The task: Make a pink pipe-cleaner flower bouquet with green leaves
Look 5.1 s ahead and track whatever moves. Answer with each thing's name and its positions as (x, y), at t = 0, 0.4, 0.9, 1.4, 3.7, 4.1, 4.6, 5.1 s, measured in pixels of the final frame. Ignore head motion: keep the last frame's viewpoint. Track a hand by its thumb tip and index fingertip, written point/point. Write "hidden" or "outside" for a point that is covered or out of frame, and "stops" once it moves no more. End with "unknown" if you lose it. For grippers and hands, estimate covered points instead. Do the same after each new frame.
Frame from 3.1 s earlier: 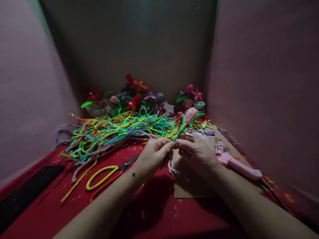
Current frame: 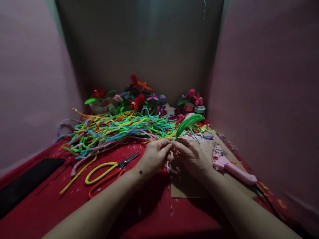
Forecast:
pale pink pipe-cleaner tulip with green leaf: (183, 127) (183, 129) (182, 127) (185, 127) (184, 128) (176, 132) (165, 135) (163, 139)
left hand: (173, 146)/(174, 151) (176, 146)/(176, 154) (174, 142)/(173, 149) (176, 144)/(176, 153) (176, 145)/(177, 153) (170, 137)/(165, 134) (171, 140)/(167, 143) (168, 145)/(167, 145)

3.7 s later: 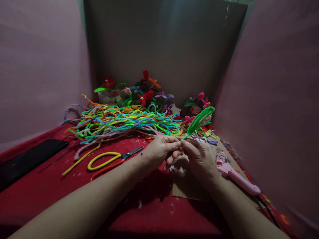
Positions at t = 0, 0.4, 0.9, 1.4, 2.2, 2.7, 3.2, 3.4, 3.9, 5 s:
pale pink pipe-cleaner tulip with green leaf: (194, 127) (185, 130) (174, 131) (174, 134) (175, 134) (182, 133) (196, 131) (195, 131) (194, 128) (195, 123)
left hand: (183, 143)/(183, 152) (180, 134)/(174, 131) (182, 137)/(177, 139) (179, 141)/(178, 141) (182, 140)/(177, 139) (179, 134)/(173, 122) (183, 148)/(180, 142) (180, 147)/(179, 145) (180, 143)/(178, 148) (183, 143)/(180, 147)

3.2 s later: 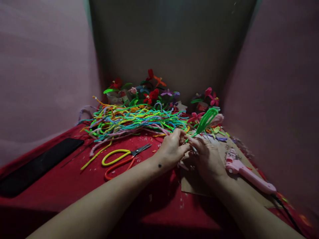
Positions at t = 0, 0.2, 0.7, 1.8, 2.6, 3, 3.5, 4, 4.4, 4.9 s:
pale pink pipe-cleaner tulip with green leaf: (203, 127) (202, 127) (201, 124) (201, 119) (187, 125) (189, 126) (188, 123) (181, 123) (181, 127) (183, 124)
left hand: (191, 145)/(187, 138) (187, 143)/(186, 142) (188, 140)/(185, 145) (190, 139)/(187, 143) (190, 139)/(184, 144) (189, 141)/(184, 147) (191, 142)/(187, 141) (188, 135)/(182, 144) (186, 135)/(182, 137) (188, 139)/(180, 142)
right hand: (189, 140)/(190, 146) (190, 138)/(191, 146) (187, 138)/(185, 146) (191, 138)/(187, 134) (181, 145)/(177, 147) (181, 145)/(179, 143) (181, 145)/(178, 149) unknown

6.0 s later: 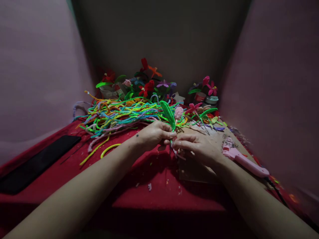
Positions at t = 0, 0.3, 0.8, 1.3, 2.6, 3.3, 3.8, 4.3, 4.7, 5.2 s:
pale pink pipe-cleaner tulip with green leaf: (174, 123) (169, 129) (165, 136) (165, 136) (163, 135) (163, 134) (161, 142) stops
scissors with yellow and red handles: (113, 150) (113, 150) (113, 150) (122, 153) (146, 189) (150, 184) (142, 183) (110, 157) (110, 150) (110, 150)
small roll of tape: hidden hidden hidden hidden (175, 151) (178, 150) (181, 149) (183, 146) stops
left hand: (180, 135)/(171, 139) (176, 139)/(170, 143) (157, 136)/(155, 142) (120, 157)/(121, 155) (162, 197)/(167, 204) (167, 189)/(170, 186) (161, 191)/(155, 205) (115, 160)/(113, 158) (157, 142)/(157, 140) (174, 139)/(174, 144)
right hand: (175, 144)/(175, 150) (171, 145)/(172, 152) (169, 148)/(171, 155) (168, 142)/(172, 154) (168, 143)/(171, 155) (173, 151)/(175, 158) (175, 146)/(173, 150) (179, 141)/(174, 142) (174, 141)/(171, 143) (174, 143)/(172, 150)

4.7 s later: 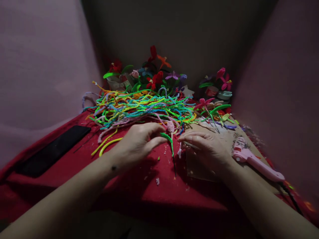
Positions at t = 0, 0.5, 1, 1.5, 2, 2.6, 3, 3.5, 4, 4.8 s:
pale pink pipe-cleaner tulip with green leaf: (170, 137) (170, 137) (170, 137) (170, 137) (171, 137) (177, 120) (179, 118) (184, 115) (185, 116) (189, 116)
small roll of tape: (193, 145) (196, 146) (199, 147) (207, 139) (207, 140) stops
left hand: (166, 139)/(166, 136) (184, 136)/(184, 141) (189, 143)/(177, 145) (176, 135)/(169, 142) (176, 144)/(169, 151) (185, 129)/(178, 142) (189, 129)/(181, 138) (194, 130)/(184, 134) (176, 121)/(179, 111) (176, 122)/(179, 119)
right hand: (185, 139)/(181, 141) (184, 141)/(182, 148) (191, 145)/(189, 138) (199, 136)/(195, 135) (194, 137)/(193, 139) (184, 148)/(178, 150) (183, 144)/(180, 152) (189, 142)/(183, 147) (187, 140)/(186, 147) (190, 136)/(189, 145)

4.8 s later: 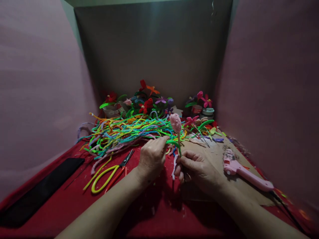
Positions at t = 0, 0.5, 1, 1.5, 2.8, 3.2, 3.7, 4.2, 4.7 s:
pale pink pipe-cleaner tulip with green leaf: (177, 137) (189, 131) (174, 135) (162, 130) (158, 123) (155, 123) (166, 122) (163, 119) (161, 117)
bright pink open-petal flower with leaf: (193, 123) (193, 123) (193, 123) (193, 123) (179, 121) (177, 124) (180, 129) (175, 126) (175, 124)
left hand: (166, 144)/(169, 141) (159, 141)/(160, 145) (182, 147)/(180, 156) (174, 142)/(172, 144) (171, 140)/(168, 148) (170, 141)/(169, 149) (174, 147)/(174, 152) (174, 147)/(173, 153) (171, 144)/(172, 150)
right hand: (179, 157)/(180, 165) (187, 147)/(186, 152) (180, 152)/(178, 163) (198, 139)/(196, 139) (172, 148)/(174, 154) (171, 152)/(170, 156) (170, 156)/(170, 159) (169, 157)/(169, 164) (204, 133)/(204, 130)

